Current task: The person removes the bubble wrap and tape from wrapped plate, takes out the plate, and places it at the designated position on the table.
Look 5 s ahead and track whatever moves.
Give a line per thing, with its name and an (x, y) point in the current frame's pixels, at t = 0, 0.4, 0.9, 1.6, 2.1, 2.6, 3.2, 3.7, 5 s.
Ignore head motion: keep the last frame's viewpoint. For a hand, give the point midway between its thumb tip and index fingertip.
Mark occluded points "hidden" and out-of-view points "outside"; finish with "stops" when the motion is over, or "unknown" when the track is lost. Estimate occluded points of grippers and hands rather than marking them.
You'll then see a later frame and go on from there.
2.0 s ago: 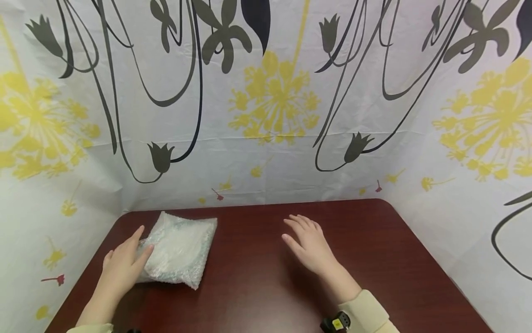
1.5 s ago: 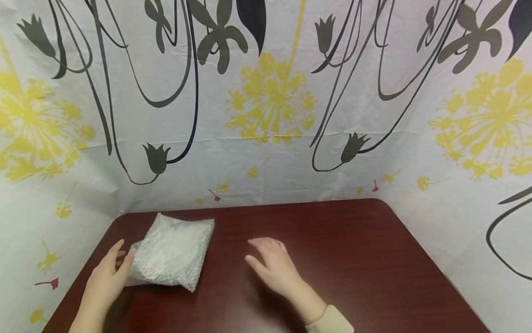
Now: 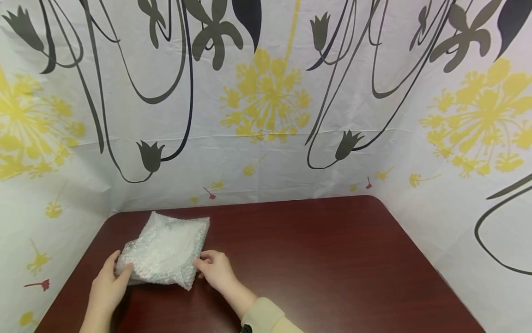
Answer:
bubble wrap sheet: (167, 250) (167, 249) (166, 250) (168, 250) (170, 248) (176, 245) (190, 242) (207, 239) (243, 249)
white plate with teal rim: (167, 249) (167, 249) (166, 250) (168, 250) (170, 248) (176, 245) (191, 242) (207, 239) (243, 249)
left hand: (127, 257) (127, 256) (127, 256) (133, 256) (137, 255) (144, 255) (159, 253) (174, 252) (214, 260)
right hand: (201, 258) (198, 260) (196, 260) (200, 260) (206, 259) (213, 254) (228, 247) (243, 246) (281, 260)

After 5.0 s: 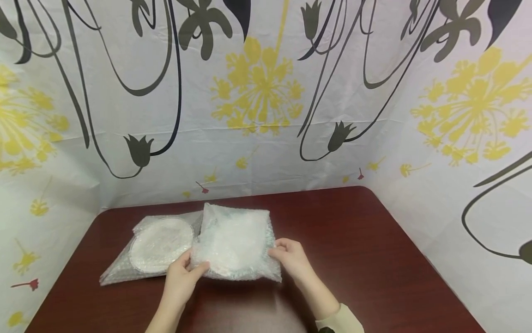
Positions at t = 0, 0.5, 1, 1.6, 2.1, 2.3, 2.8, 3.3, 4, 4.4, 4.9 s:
bubble wrap sheet: (236, 243) (247, 253) (254, 262) stops
white plate with teal rim: (236, 243) (247, 253) (254, 261) (256, 264) stops
left hand: (207, 255) (220, 263) (227, 273) (230, 278) (232, 280) (233, 280) (233, 279) stops
right hand: (275, 253) (285, 260) (292, 267) (294, 270) (296, 271) (295, 270) (294, 270) (296, 265) (270, 260) (261, 271) (266, 276)

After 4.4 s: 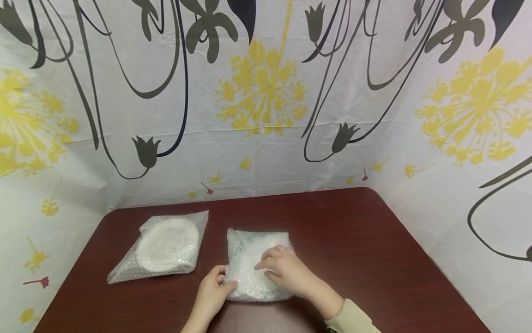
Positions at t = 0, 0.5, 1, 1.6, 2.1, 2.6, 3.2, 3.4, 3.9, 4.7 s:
right hand: (265, 271) (270, 276) (269, 269) (264, 266) (264, 265) (267, 262) (264, 265) (262, 265) (265, 262) (270, 260)

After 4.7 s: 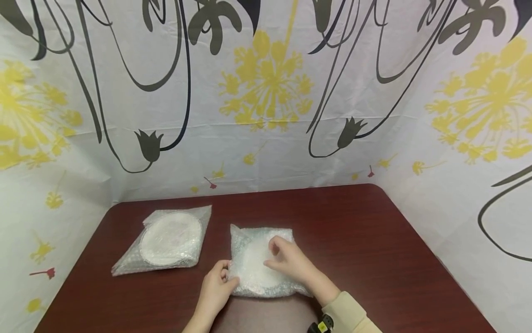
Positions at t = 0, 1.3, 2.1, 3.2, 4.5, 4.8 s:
right hand: (272, 257) (289, 230) (293, 244) (301, 226) (289, 239) (292, 243)

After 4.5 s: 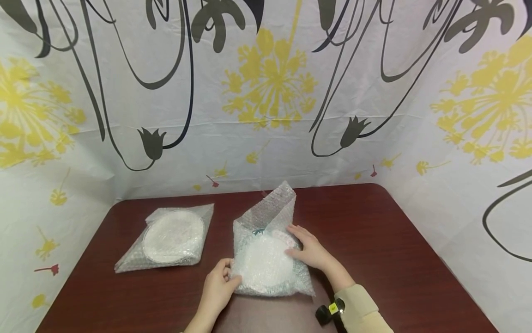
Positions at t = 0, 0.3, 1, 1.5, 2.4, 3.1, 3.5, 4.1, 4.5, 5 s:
bubble wrap sheet: (269, 252) (269, 252) (269, 253) (270, 255) (269, 262) stops
left hand: (241, 270) (242, 269) (241, 279) (241, 296) (243, 305) (248, 307) (251, 305) (253, 299) (253, 287) (253, 289)

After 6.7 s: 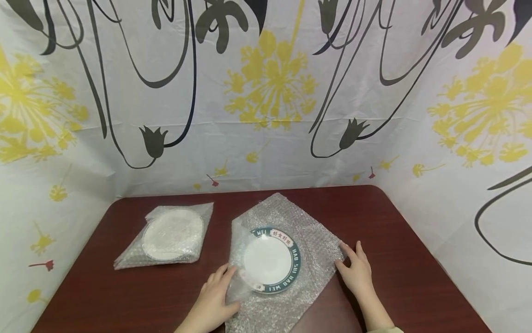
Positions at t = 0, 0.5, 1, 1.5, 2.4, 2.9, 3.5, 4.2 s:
bubble wrap sheet: (274, 261) (271, 262) (267, 263) (268, 263) (267, 263) (267, 262) (267, 263) (263, 265)
white plate with teal rim: (267, 260) (267, 260) (267, 260) (267, 260) (267, 260) (267, 259) (267, 260) (277, 245)
left hand: (242, 285) (225, 271) (212, 269) (207, 276) stops

